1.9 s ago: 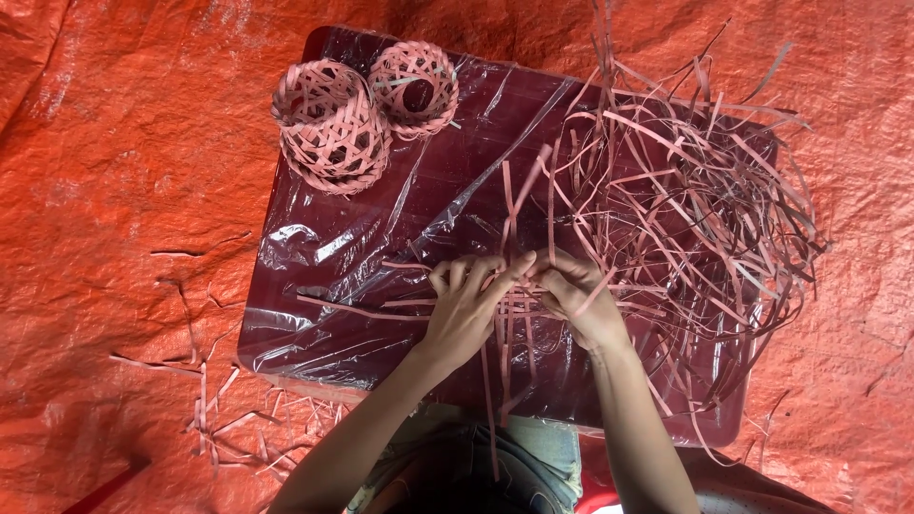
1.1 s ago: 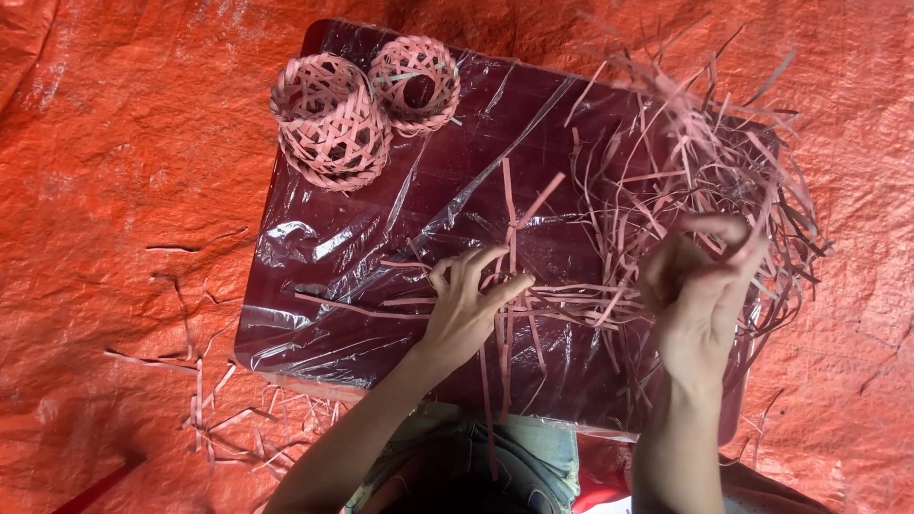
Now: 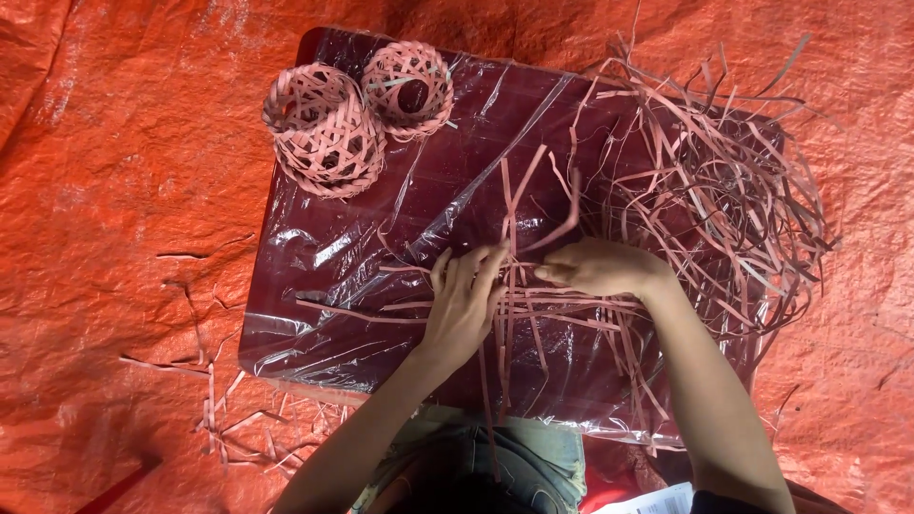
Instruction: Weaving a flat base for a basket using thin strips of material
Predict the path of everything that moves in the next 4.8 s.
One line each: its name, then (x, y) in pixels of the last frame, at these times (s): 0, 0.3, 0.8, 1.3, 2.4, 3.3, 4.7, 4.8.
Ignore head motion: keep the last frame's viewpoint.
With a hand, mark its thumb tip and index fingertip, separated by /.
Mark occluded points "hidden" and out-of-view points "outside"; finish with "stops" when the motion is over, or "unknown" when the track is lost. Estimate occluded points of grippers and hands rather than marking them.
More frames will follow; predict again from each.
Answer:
thin pink strip: (526, 257) (514, 264) (512, 275) (508, 282) (507, 285) (506, 285) hidden hidden
left hand: (500, 287)/(508, 245) (502, 286)/(485, 232) (502, 287)/(495, 242) (505, 303)/(502, 270) (497, 306)/(494, 286) (494, 309)/(494, 288) (474, 303)/(498, 277) (472, 309)/(495, 279)
right hand: (553, 271)/(544, 268) (549, 255)/(532, 245) (547, 273)/(544, 270) (521, 307)/(513, 283) (521, 303)/(514, 288) (520, 312)/(518, 295) stops

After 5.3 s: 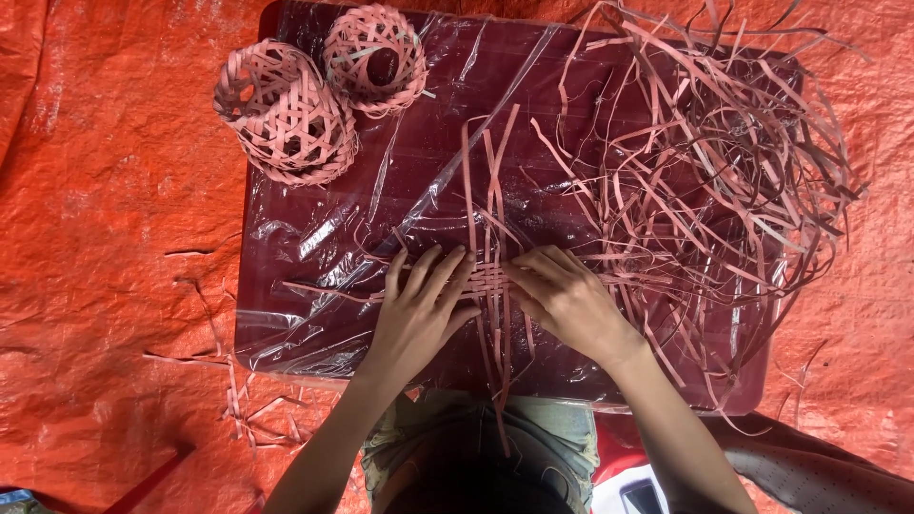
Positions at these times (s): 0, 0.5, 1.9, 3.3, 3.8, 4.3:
left hand: (479, 307)/(471, 259) (480, 307)/(474, 260) (476, 312)/(463, 263) (467, 291)/(452, 271) (461, 303)/(458, 278) (454, 299)/(465, 274)
right hand: (512, 293)/(508, 275) (531, 288)/(489, 292) (562, 293)/(491, 308) (559, 297)/(487, 308) (558, 303)/(492, 311) (552, 304)/(496, 310)

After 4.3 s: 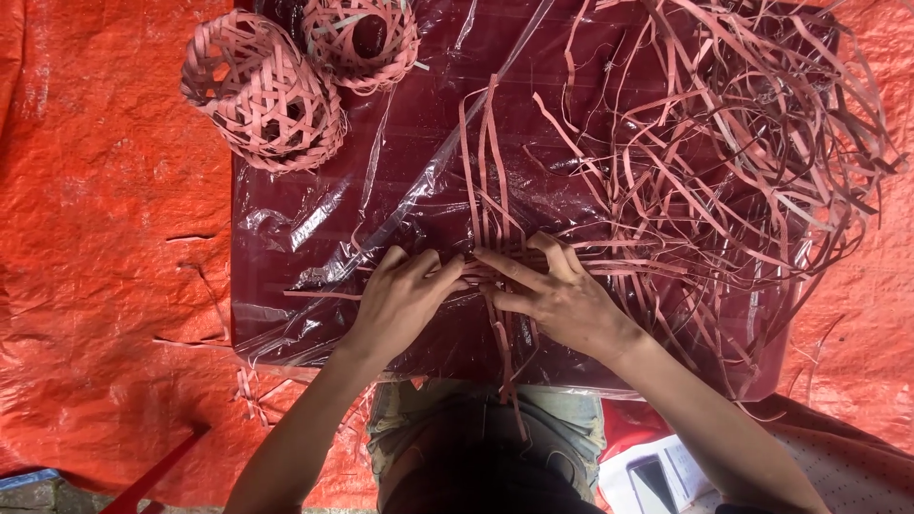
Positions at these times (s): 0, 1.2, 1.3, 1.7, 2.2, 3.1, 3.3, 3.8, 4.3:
left hand: (451, 287)/(462, 261) (490, 291)/(476, 274) (491, 290)/(478, 273) (493, 291)/(480, 273) (492, 295)/(484, 270) (484, 263)/(519, 239) (496, 253)/(539, 240) (479, 252)/(528, 244) (482, 239)/(512, 244)
right hand: (554, 290)/(495, 297) (519, 284)/(508, 259) (517, 284)/(513, 262) (507, 284)/(504, 271) (492, 304)/(505, 273) (529, 309)/(537, 292) (515, 310)/(542, 290) (511, 307)/(526, 291) (511, 304)/(515, 291)

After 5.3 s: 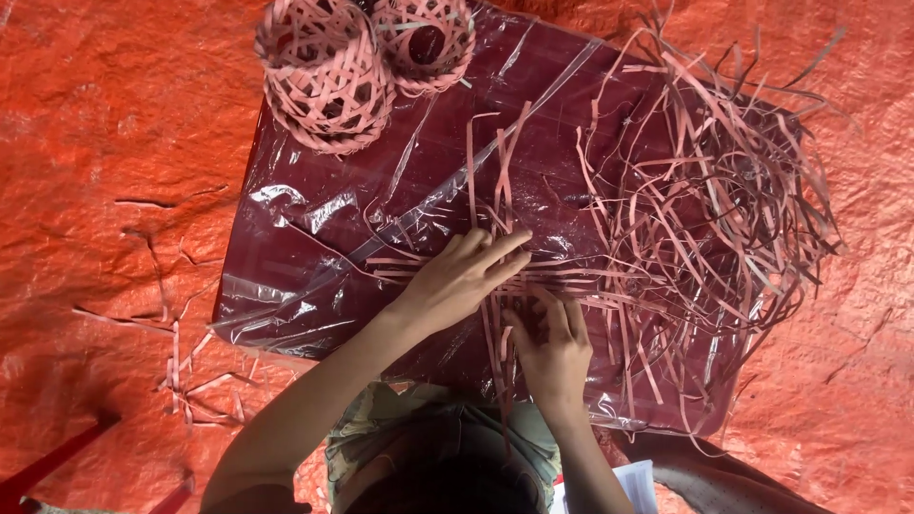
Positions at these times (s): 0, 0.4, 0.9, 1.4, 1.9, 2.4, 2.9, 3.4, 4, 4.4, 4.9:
thin pink strip: hidden hidden hidden hidden hidden hidden hidden hidden hidden (691, 246) (747, 284)
left hand: (475, 273)/(527, 257) (477, 269)/(526, 254) (479, 272)/(520, 265) (481, 265)/(528, 248) (477, 272)/(524, 258) (497, 279)/(514, 262) (494, 277)/(513, 262) (475, 261)/(519, 250) (514, 294)/(528, 262) (508, 295)/(519, 267) (504, 294)/(518, 260)
right hand: (506, 310)/(533, 288) (509, 317)/(528, 303) (513, 312)/(525, 299) (506, 310)/(525, 299) (503, 313)/(523, 300) (507, 319)/(526, 304) (505, 318)/(522, 303) (499, 324)/(520, 302) (608, 307)/(617, 291) (667, 249)/(681, 244) (744, 272)/(733, 265)

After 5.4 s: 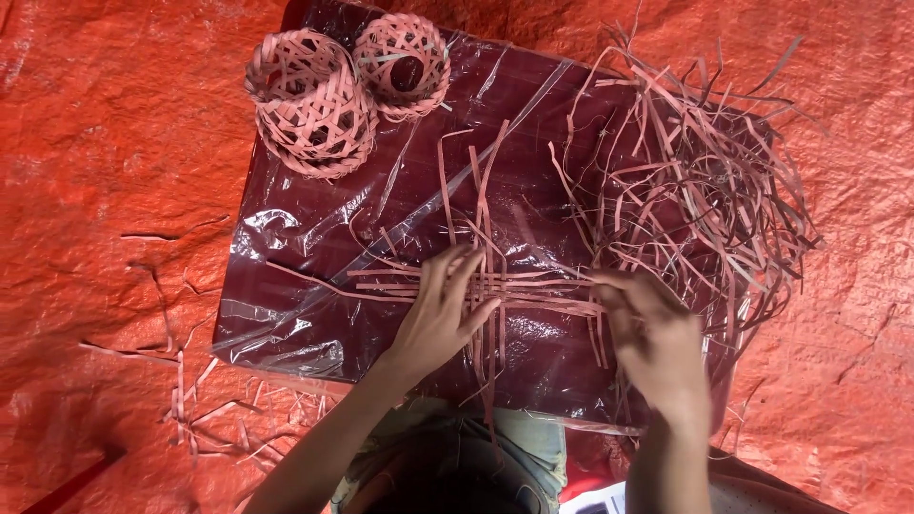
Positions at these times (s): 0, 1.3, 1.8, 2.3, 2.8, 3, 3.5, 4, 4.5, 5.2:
thin pink strip: (588, 274) (522, 250) (523, 247) (526, 249) (516, 250) (516, 248) (516, 250) (514, 257) (512, 259) (499, 257)
left hand: (495, 300)/(484, 248) (468, 301)/(462, 292) (479, 294)/(455, 270) (482, 299)/(465, 268) (470, 279)/(461, 255) (460, 262)/(461, 250) (488, 265)/(476, 249) (491, 261)/(477, 253) (486, 261)/(474, 265) (483, 268)/(473, 270)
right hand: (609, 294)/(592, 278) (501, 258)/(506, 251) (511, 254)/(510, 252) (511, 254)/(511, 249) (505, 256)/(510, 244) (507, 253)/(509, 246) (511, 257)/(512, 251) (510, 256)/(511, 251) (499, 257)/(510, 245) (510, 234)/(489, 278)

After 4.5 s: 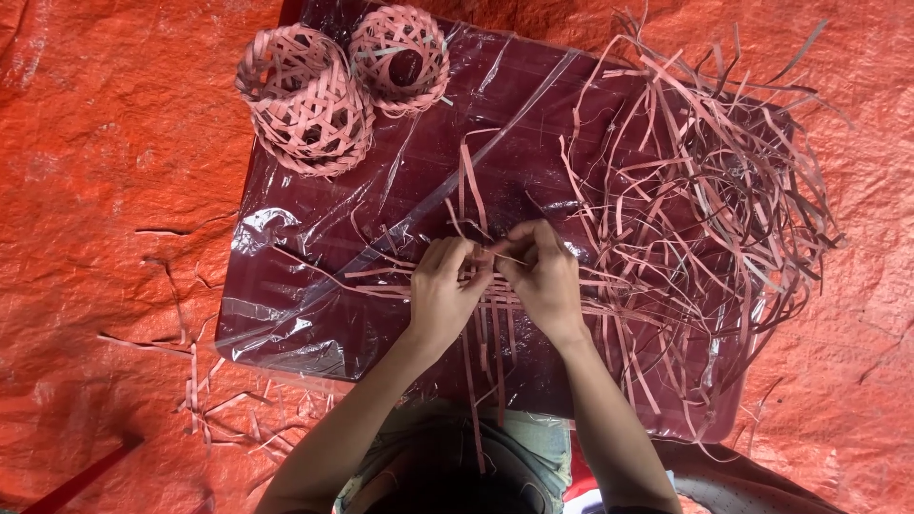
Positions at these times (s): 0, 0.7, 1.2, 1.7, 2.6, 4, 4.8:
left hand: (485, 261)/(472, 264) (482, 267)/(471, 270) (478, 275)/(482, 277) (480, 275)/(476, 273) (476, 278)/(493, 272) (480, 307)/(464, 255) (481, 305)/(465, 252)
right hand: (499, 256)/(510, 244) (506, 234)/(485, 279) (496, 249)/(492, 304) (495, 262)/(485, 251) (558, 223)/(503, 241) (534, 256)/(529, 250) (521, 247)/(526, 247)

